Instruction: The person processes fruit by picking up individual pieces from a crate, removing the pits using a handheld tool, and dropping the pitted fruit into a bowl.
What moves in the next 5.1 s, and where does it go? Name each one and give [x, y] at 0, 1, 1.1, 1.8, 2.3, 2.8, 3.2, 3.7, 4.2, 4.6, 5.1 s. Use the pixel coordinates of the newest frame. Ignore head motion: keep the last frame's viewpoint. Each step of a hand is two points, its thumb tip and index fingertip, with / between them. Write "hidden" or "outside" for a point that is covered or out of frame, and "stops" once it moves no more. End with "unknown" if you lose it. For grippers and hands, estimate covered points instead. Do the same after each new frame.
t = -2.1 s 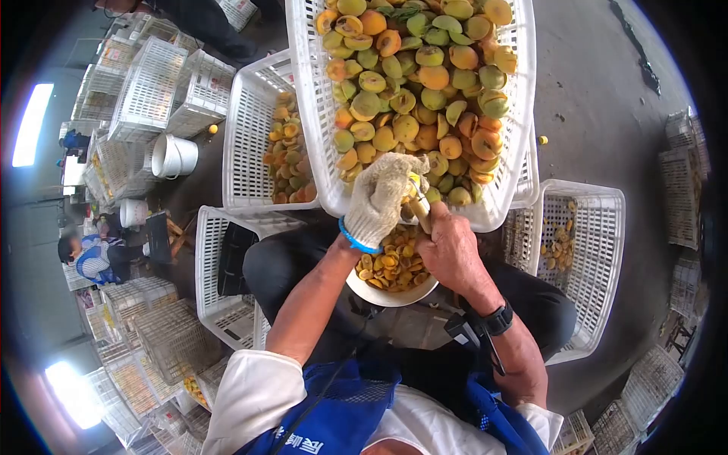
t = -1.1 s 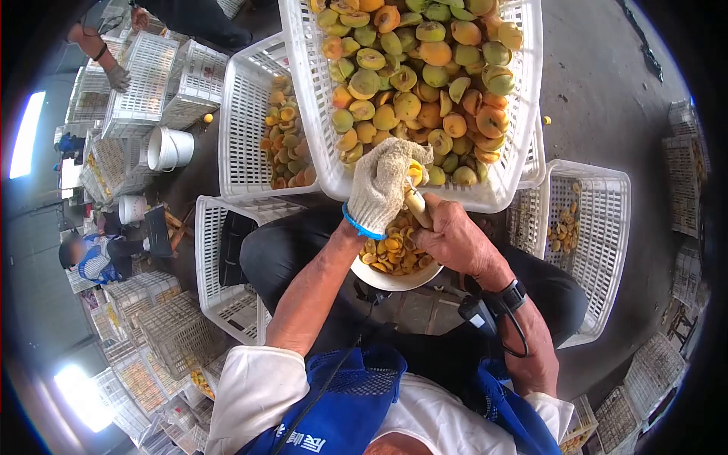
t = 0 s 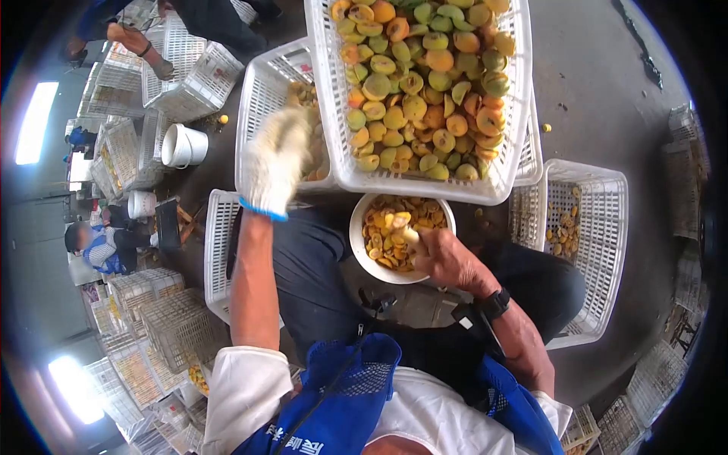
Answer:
wooden-handled pitting tool: [409, 237] [438, 203] [436, 204] [447, 182] [435, 172] [438, 191] [440, 192] [435, 206] [422, 203] [410, 234] [417, 228]
yellow peach half: hidden hidden hidden [409, 149] [420, 153] [430, 169] [431, 175] [437, 182] [418, 169] [342, 137] hidden
left hand: [307, 131]/[300, 116] [420, 126]/[420, 93] [421, 123]/[427, 94] [389, 123]/[411, 125] [404, 132]/[427, 134] [429, 146]/[440, 155] [434, 154]/[445, 162] [438, 163]/[446, 171] [411, 147]/[429, 157] [334, 113]/[346, 108] [399, 206]/[404, 190]
right hand: [417, 262]/[421, 250] [436, 226]/[443, 215] [438, 228]/[443, 217] [437, 203]/[452, 196] [436, 200]/[447, 187] [453, 213]/[455, 200] [456, 215]/[455, 201] [443, 231]/[444, 215] [431, 230]/[436, 213] [414, 258]/[423, 249] [417, 253]/[424, 247]

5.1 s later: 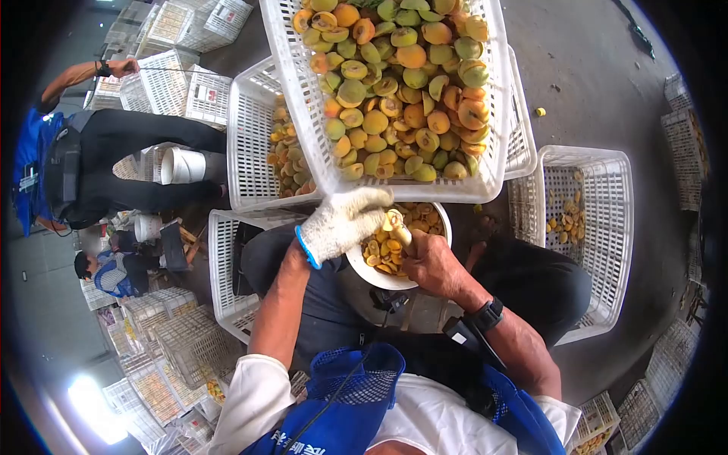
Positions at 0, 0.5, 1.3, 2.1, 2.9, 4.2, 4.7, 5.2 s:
wooden-handled pitting tool: [404, 235] [434, 210] [459, 184] [451, 158] [462, 150] [443, 155] [417, 184] [414, 211]
orange peach half: hidden hidden [416, 148] [398, 171] [384, 156] [395, 165] [398, 168] [402, 181]
orange peach half: hidden hidden hidden [428, 171] [444, 158] hidden [447, 155] [447, 155]
left hand: [380, 216]/[385, 198] [401, 170]/[401, 145] [402, 142]/[412, 126] [384, 156]/[403, 152] [361, 135]/[391, 138] [392, 152]/[410, 149] [382, 146]/[406, 151] [398, 148]/[412, 178]
right hand: [406, 262]/[413, 254] [421, 236]/[431, 230] [442, 206]/[451, 199] [432, 176]/[429, 166] [444, 164]/[457, 169] [424, 181]/[434, 166] [424, 209]/[431, 194] [427, 231]/[430, 214]

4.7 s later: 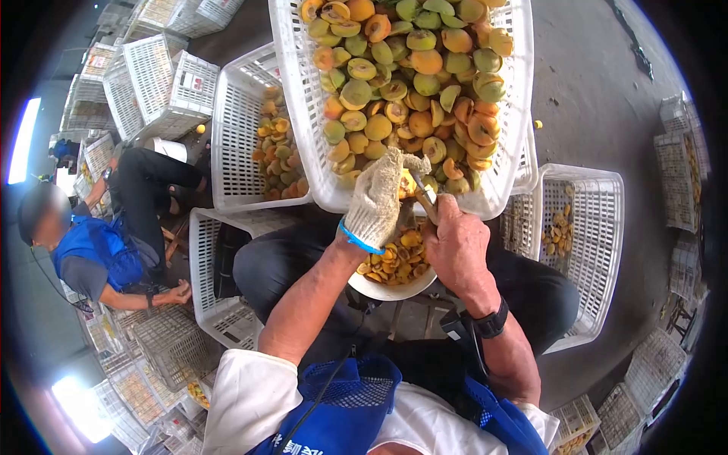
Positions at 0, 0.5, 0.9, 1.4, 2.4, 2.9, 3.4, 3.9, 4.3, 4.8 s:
wooden-handled pitting tool: [425, 201] [420, 229] [414, 227] [421, 235] [494, 186] [455, 189] [427, 205] [426, 217] [424, 223] [425, 229]
orange peach half: [407, 183] [411, 198] [401, 191] hidden hidden hidden hidden hidden hidden hidden
orange peach half: [453, 169] [453, 169] [453, 169] [453, 169] [451, 193] [405, 183] [415, 191] [415, 198] stops
left hand: [394, 159]/[416, 165] [410, 163]/[420, 194] [396, 153]/[414, 176] [312, 129]/[296, 115] [437, 206]/[448, 175] [394, 162]/[420, 170] [406, 171]/[420, 170] [413, 180]/[423, 183] [414, 192]/[415, 178] [421, 198]/[420, 180]
right hand: [431, 228]/[440, 213] [432, 250]/[436, 233] [421, 256]/[423, 238] [423, 261]/[431, 250] [469, 199]/[468, 188] [440, 209]/[456, 203] [429, 237]/[440, 226] [433, 246]/[441, 235] [428, 248]/[436, 236] [427, 253]/[432, 241]

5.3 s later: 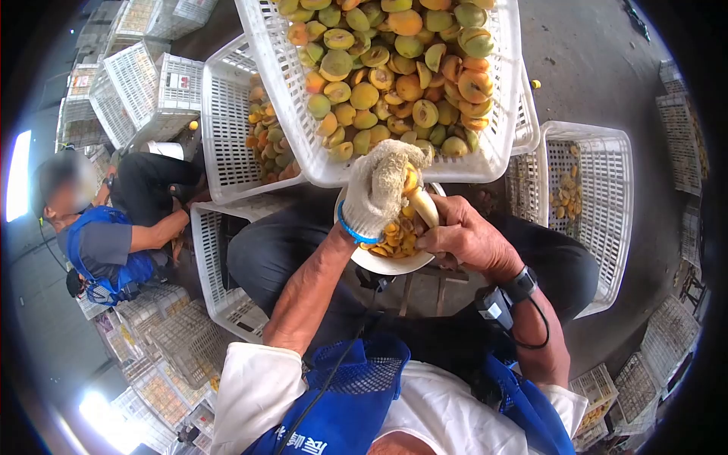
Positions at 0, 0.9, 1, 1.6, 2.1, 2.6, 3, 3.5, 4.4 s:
wooden-handled pitting tool: [423, 206] [406, 232] [430, 207] [510, 159] [489, 142] [432, 141] [418, 163] [416, 170] [420, 174]
orange peach half: [409, 177] [328, 197] hidden hidden hidden hidden hidden hidden hidden
yellow-green peach half: hidden hidden hidden hidden [431, 130] [395, 144] [393, 141] [405, 142] [411, 149]
left hand: [403, 166]/[415, 156] [333, 173]/[341, 172] [291, 146]/[293, 140] [426, 120]/[430, 100] [430, 126]/[420, 108] [373, 126]/[400, 123] [369, 124]/[393, 115] [401, 139]/[400, 119] [396, 138]/[409, 128]
right hand: [426, 245]/[419, 237] [408, 265]/[399, 250] [422, 239]/[417, 226] [482, 177]/[484, 175] [466, 156]/[466, 149] [414, 160]/[424, 156] [419, 192]/[430, 181] [421, 198]/[431, 185] [424, 204]/[436, 194]

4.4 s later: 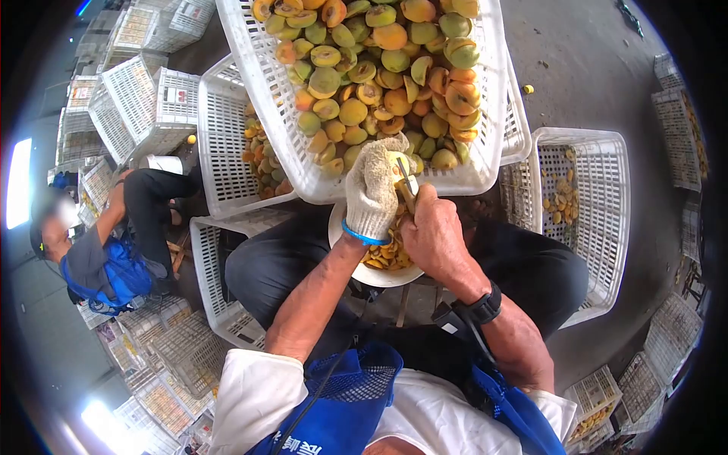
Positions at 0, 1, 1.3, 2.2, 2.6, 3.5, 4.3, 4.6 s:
wooden-handled pitting tool: [408, 190] [414, 211] [416, 209] [416, 212] [412, 205] stops
yellow-green peach half: [397, 166] [395, 197] [395, 192] [401, 195] [401, 184] stops
left hand: [381, 157]/[396, 144] [391, 170]/[410, 181] [393, 179]/[411, 175] [403, 191]/[410, 178] [391, 166]/[407, 163] [394, 174]/[412, 168] [385, 160]/[407, 158] [390, 159]/[413, 158]
right hand: [413, 219]/[424, 209] [426, 234]/[431, 218] [421, 243]/[423, 227] [417, 239]/[420, 223] [418, 229]/[423, 215] [407, 242]/[414, 234] [401, 231]/[414, 216] [417, 233]/[424, 219]

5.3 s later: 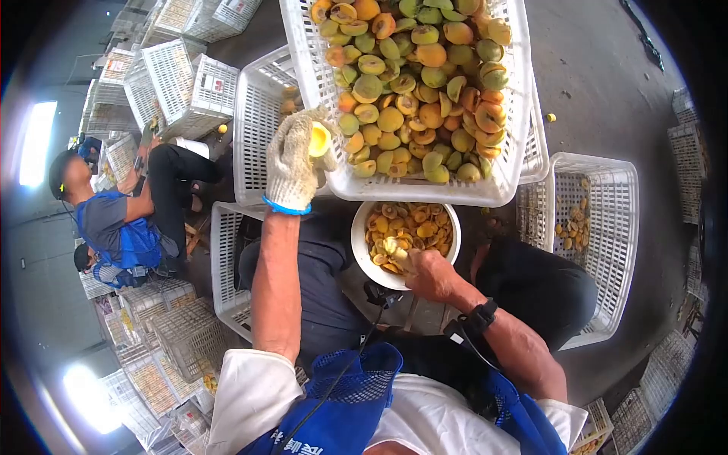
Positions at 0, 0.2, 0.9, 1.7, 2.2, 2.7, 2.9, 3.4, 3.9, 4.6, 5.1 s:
wooden-handled pitting tool: [404, 259] [408, 259] [402, 238] [430, 214] [459, 178] [435, 177] [428, 178] [424, 187] [430, 187] [434, 199] [430, 224]
pale yellow peach half: hidden hidden hidden [394, 120] [423, 169] [399, 162] [405, 167] [411, 173] [424, 182] [425, 185] [430, 200]
left hand: [302, 123]/[322, 116] [305, 112]/[315, 102] [288, 93]/[266, 80] [401, 131]/[383, 109] [409, 172]/[411, 145] [371, 136]/[405, 138] [378, 140]/[410, 141] [399, 147]/[419, 153] [418, 161]/[425, 156] [416, 166]/[432, 164] [427, 185]/[438, 189]
right hand: [408, 278]/[412, 269] [414, 277]/[418, 266] [413, 263]/[418, 251] [422, 234]/[431, 223] [437, 172]/[434, 165] [428, 203]/[441, 192] [431, 208]/[441, 195] [439, 209]/[443, 200] [442, 215]/[445, 207] [440, 226]/[446, 213] [442, 246]/[448, 232]

